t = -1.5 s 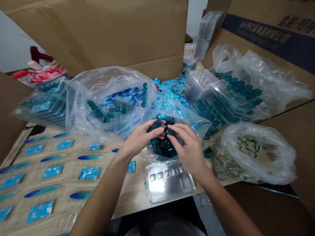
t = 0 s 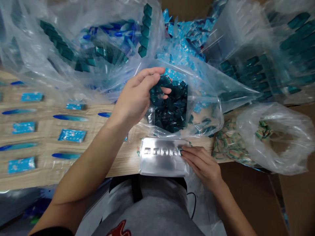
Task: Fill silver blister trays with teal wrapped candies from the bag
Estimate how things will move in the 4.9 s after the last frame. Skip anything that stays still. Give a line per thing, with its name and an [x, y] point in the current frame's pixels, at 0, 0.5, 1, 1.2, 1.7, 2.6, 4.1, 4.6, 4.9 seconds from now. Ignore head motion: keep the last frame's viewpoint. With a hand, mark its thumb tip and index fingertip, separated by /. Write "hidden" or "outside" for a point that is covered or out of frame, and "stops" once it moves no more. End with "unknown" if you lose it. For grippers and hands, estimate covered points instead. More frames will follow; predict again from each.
teal wrapped candy: hidden hidden hidden hidden [195, 119] hidden [213, 155] [201, 169] [193, 167]
handful of teal candies: [158, 90] [163, 88] [164, 94] [163, 93] [171, 119] [171, 61] hidden hidden hidden
left hand: [159, 72]/[165, 71] [161, 74]/[168, 74] [179, 99]/[179, 84] [178, 94]/[180, 85] [183, 115]/[196, 105] [170, 86]/[179, 92] [175, 99]/[188, 92] [191, 176]/[218, 187] [183, 181]/[199, 183]
right hand: [186, 158]/[178, 153] [185, 158]/[178, 156] [183, 99]/[171, 86] [189, 109]/[186, 95] [204, 118]/[208, 112] [206, 132]/[216, 135] [232, 164]/[225, 155] [205, 187]/[224, 171] [191, 186]/[208, 174]

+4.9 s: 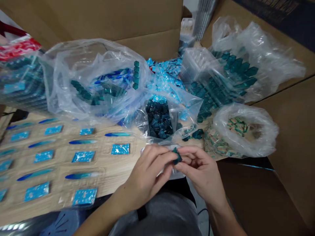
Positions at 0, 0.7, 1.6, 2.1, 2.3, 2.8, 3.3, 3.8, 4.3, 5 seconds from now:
teal wrapped candy: [177, 156] [169, 157] stops
teal wrapped candy: hidden hidden hidden hidden hidden hidden hidden [163, 115] [160, 125] [158, 141]
handful of teal candies: hidden hidden hidden hidden hidden hidden hidden hidden [171, 137] [170, 156]
left hand: [169, 165]/[177, 161] [156, 128]/[161, 127] [155, 110]/[160, 101] [148, 131]/[145, 134] [150, 129]/[152, 128] [154, 129]/[157, 122] [155, 127]/[160, 125] [159, 117]/[163, 113] [157, 132]/[162, 119] [153, 148]/[154, 143]
right hand: [173, 165]/[179, 151] [172, 159]/[164, 153] unknown

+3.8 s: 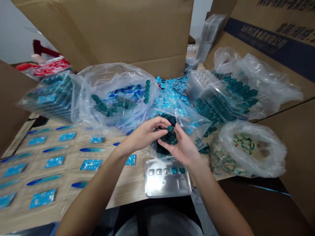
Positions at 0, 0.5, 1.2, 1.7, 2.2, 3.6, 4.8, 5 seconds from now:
teal wrapped candy: [170, 129] [169, 140] [167, 154] [167, 156] [165, 160] [159, 175] [149, 194] [155, 181]
handful of teal candies: hidden [179, 151] [178, 170] [176, 173] [180, 173] [184, 179] outside outside
left hand: [168, 132]/[171, 127] [167, 146]/[172, 135] [163, 162]/[165, 156] [164, 160]/[166, 158] [162, 163]/[168, 162] [155, 174]/[161, 174] [152, 197]/[153, 197] [157, 184]/[157, 180]
right hand: [174, 122]/[167, 125] [172, 140]/[170, 138] [172, 153]/[165, 151] [170, 155]/[161, 152] [165, 165]/[155, 158] [165, 176]/[159, 172] unknown

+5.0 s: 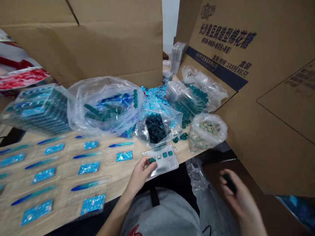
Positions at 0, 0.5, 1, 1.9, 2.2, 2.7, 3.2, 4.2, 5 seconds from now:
teal wrapped candy: [152, 161] [156, 158] [159, 156] stops
teal wrapped candy: hidden hidden hidden [157, 164] [151, 156] hidden hidden hidden [152, 155]
teal wrapped candy: hidden hidden hidden hidden hidden hidden hidden [146, 138] [151, 155]
handful of teal candies: [229, 183] [192, 188] [171, 159] [167, 171] [167, 165] [166, 156] [164, 155] [188, 141] [163, 156]
left hand: [154, 162]/[153, 161] [159, 155]/[160, 152] [158, 158]/[160, 152] [154, 172]/[158, 171] [135, 165]/[139, 164] [150, 155]/[154, 149] [155, 155]/[157, 153] [146, 141]/[146, 133] [149, 154]/[150, 152]
right hand: [229, 172]/[226, 172] [188, 179]/[187, 175] [168, 157]/[168, 153] [159, 170]/[157, 168] [156, 161]/[151, 161] [159, 151]/[156, 150] [160, 149]/[154, 154] [182, 137]/[181, 139] [155, 155]/[150, 156]

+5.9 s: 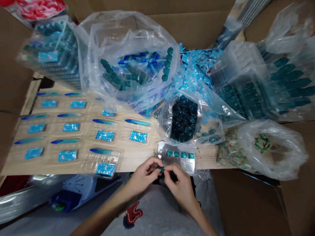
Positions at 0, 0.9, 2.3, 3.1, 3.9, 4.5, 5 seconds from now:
silver blister tray: [176, 158] [176, 158] [176, 158] [176, 158] [176, 158] [176, 158] [181, 162]
teal wrapped candy: [191, 156] [191, 156] [191, 156] [191, 156] [191, 156] [191, 156] [197, 160]
teal wrapped candy: [161, 170] hidden [185, 162] [163, 153] stops
handful of teal candies: [173, 176] [190, 167] hidden [183, 177] [214, 170] [211, 168] [201, 177]
left hand: [158, 169]/[161, 167] [162, 156]/[167, 152] [191, 168]/[187, 162] [179, 173]/[177, 175] [172, 168]/[169, 172] [170, 170]/[173, 172] [174, 180]/[176, 179]
right hand: [167, 170]/[162, 174] [187, 170]/[185, 158] unknown

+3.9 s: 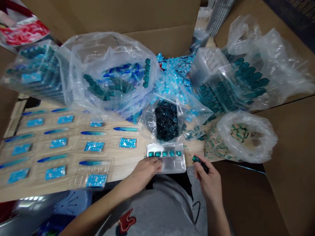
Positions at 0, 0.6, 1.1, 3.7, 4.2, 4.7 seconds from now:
silver blister tray: [166, 159] [166, 159] [168, 160] [189, 55] [247, 79] [234, 84]
teal wrapped candy: [179, 153] [179, 153] [183, 156] [203, 51] hidden hidden
teal wrapped candy: [172, 153] [172, 153] [175, 156] [194, 50] hidden hidden
teal wrapped candy: [165, 154] [165, 154] [168, 156] [185, 50] hidden hidden
teal wrapped candy: [158, 154] [158, 154] [160, 155] [178, 49] hidden hidden
teal wrapped candy: [151, 154] [151, 154] [153, 154] [171, 49] hidden hidden
handful of teal candies: [201, 163] [197, 162] [188, 172] [214, 165] [212, 161] [211, 157]
left hand: [162, 168]/[160, 173] [161, 171]/[165, 172] [162, 178]/[165, 177] [179, 36]/[179, 26] [264, 46]/[257, 55] [247, 57]/[243, 59]
right hand: [195, 161]/[193, 155] [192, 159]/[191, 156] [188, 163]/[183, 168] [211, 155]/[194, 148] unknown

